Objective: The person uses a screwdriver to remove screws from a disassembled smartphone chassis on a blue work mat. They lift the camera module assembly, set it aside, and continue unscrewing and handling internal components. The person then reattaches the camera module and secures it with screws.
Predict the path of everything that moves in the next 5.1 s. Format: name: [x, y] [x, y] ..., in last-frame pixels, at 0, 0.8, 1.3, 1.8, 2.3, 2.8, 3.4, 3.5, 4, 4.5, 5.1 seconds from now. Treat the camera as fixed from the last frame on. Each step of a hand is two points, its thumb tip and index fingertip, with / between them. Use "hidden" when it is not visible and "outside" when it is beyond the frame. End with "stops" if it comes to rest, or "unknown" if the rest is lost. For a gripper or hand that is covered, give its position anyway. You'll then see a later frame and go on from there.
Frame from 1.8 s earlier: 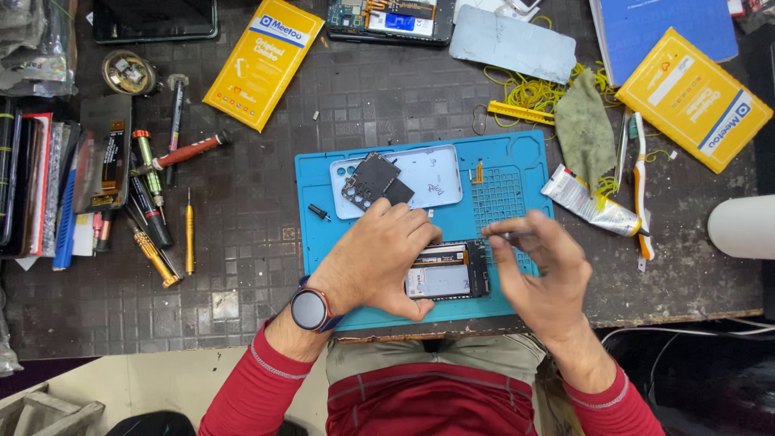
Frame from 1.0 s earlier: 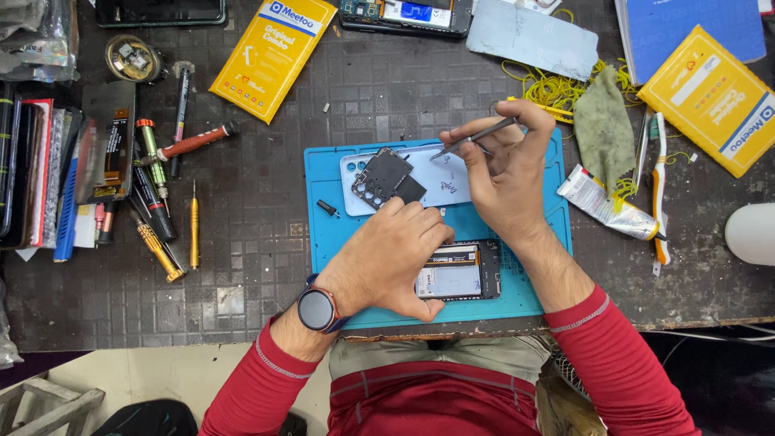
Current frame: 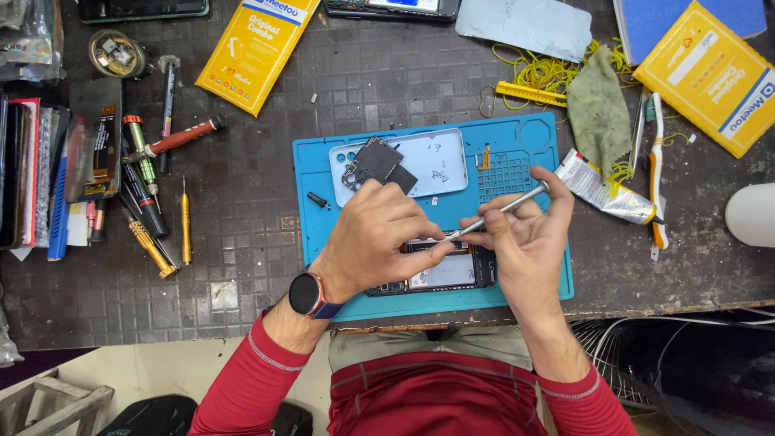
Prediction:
silver precision screwdriver: [494, 214] [535, 223] [527, 260] [519, 258] [513, 268] [549, 261] [538, 271] [535, 271] [516, 272] [509, 278] [518, 273]
left hand: [448, 252]/[432, 240] [432, 235]/[435, 227] [439, 231]/[444, 242] [445, 236]/[447, 243] [445, 238]/[448, 245] [442, 229]/[463, 223] [444, 236]/[462, 225] [445, 237]/[462, 225] [442, 233]/[461, 225] stops
right hand: [490, 211]/[531, 171] [519, 220]/[589, 201] [489, 250]/[590, 251] [484, 246]/[569, 253] [478, 254]/[553, 264] [515, 255]/[620, 262] [512, 271]/[578, 274] [511, 271]/[576, 274] [518, 272]/[543, 264] [500, 285]/[530, 272] [502, 279]/[545, 261]

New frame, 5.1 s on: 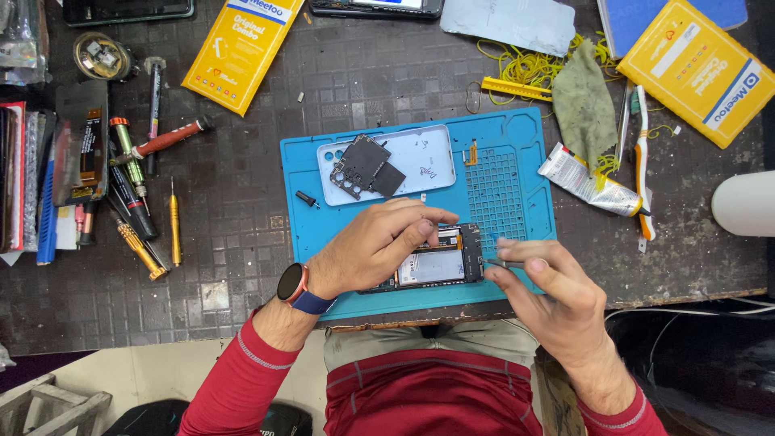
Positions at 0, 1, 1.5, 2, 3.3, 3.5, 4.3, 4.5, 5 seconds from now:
silver precision screwdriver: [509, 265] [500, 265] [502, 259] [499, 259] [509, 255] [566, 207] [460, 124] [490, 123] [489, 205]
left hand: [429, 226]/[451, 219] [429, 225]/[451, 218] [428, 222]/[450, 218] [429, 221]/[450, 217] [431, 225]/[450, 221] [434, 231]/[434, 246] [436, 234]/[421, 252] [435, 235]/[423, 250] [441, 234]/[433, 221]
right hand: [494, 272]/[533, 252] [492, 273]/[522, 251] [495, 269]/[523, 244] [491, 269]/[519, 250] [499, 263]/[537, 231] [526, 211]/[610, 195] [448, 131]/[481, 90] [474, 131]/[531, 88] [484, 205]/[532, 168]

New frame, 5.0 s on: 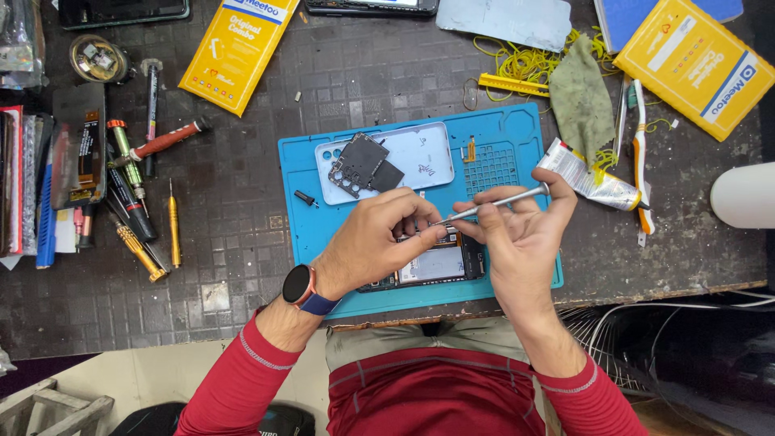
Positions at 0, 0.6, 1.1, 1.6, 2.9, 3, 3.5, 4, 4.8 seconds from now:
silver precision screwdriver: [489, 206] [508, 221] [508, 220] [512, 227] [511, 235] [510, 236] [508, 243] [537, 230] [533, 286]
left hand: [442, 235]/[434, 223] [440, 236]/[436, 227] [432, 234]/[427, 228] [434, 229]/[430, 223] [438, 232]/[442, 222] [438, 232]/[441, 222] [437, 232]/[441, 222] [442, 242]/[452, 212] [441, 238]/[450, 212]
right hand: [484, 207]/[533, 169] [500, 219]/[562, 201] [509, 217]/[570, 197] [503, 225]/[572, 210] [494, 230]/[560, 225] [491, 232]/[560, 226] [488, 238]/[554, 231] [518, 232]/[596, 210] [505, 280]/[582, 280]

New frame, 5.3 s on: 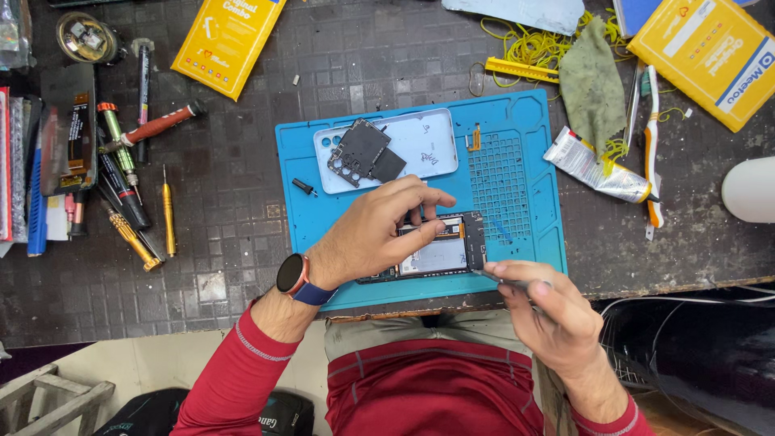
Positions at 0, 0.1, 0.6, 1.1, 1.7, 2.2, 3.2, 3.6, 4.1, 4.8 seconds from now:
silver precision screwdriver: [506, 282] [504, 286] [489, 284] [494, 287] [494, 292] [493, 284] [501, 282] [494, 288] stops
right hand: [506, 282]/[534, 274] [499, 286]/[524, 288] [482, 287]/[510, 281] [474, 283]/[511, 276] [474, 295]/[510, 289] [476, 291]/[512, 275] [489, 285]/[530, 269] [491, 289]/[520, 284] [478, 288]/[507, 280] [467, 287]/[507, 284]

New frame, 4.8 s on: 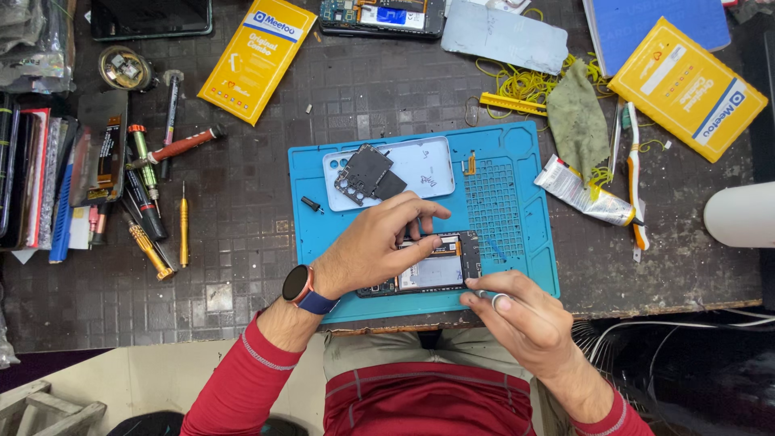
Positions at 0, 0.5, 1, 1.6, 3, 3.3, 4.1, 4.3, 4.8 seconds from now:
silver precision screwdriver: [484, 294] [482, 296] [497, 292] [535, 230] [444, 165] [466, 153] [463, 164] [459, 167] [455, 173]
left hand: [439, 243]/[446, 216] [438, 243]/[446, 216] [435, 243]/[443, 216] [403, 215]/[405, 203] [391, 196]/[392, 185] [411, 212]/[402, 189] [403, 204]/[406, 190] stops
right hand: [465, 299]/[500, 290] [474, 301]/[496, 293] [471, 295]/[523, 293] [507, 237]/[573, 221] [432, 173]/[467, 144] [452, 161]/[502, 99] [447, 171]/[495, 126] [442, 176]/[487, 127] [434, 182]/[478, 138]

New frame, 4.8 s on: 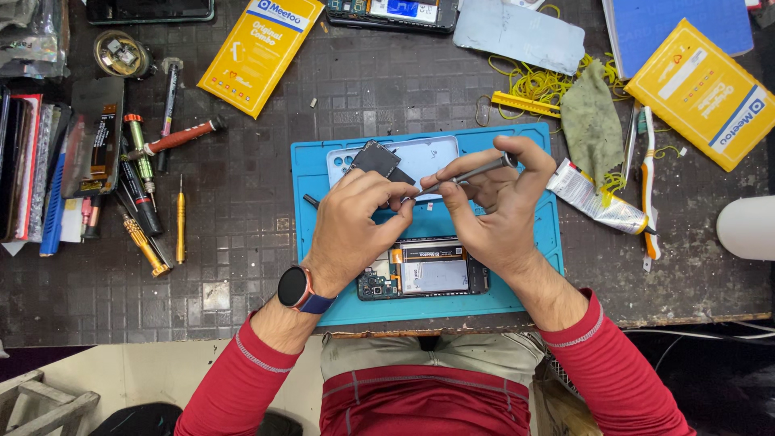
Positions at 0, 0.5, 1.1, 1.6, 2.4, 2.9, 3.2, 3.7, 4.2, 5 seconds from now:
silver precision screwdriver: [465, 177] [462, 184] [512, 175] [561, 280] [543, 264] [538, 260] [536, 261] [488, 272] stops
left hand: [409, 206]/[413, 190] [409, 207]/[412, 194] [410, 207]/[417, 181] [407, 200]/[412, 175] stops
right hand: [443, 184]/[492, 142] [438, 192]/[481, 156] [496, 181]/[552, 133] [528, 284]/[614, 251] [512, 270]/[596, 234] [509, 266]/[585, 231] [508, 266]/[584, 235] [478, 279]/[511, 260] [491, 277]/[507, 259] [486, 281]/[510, 266]

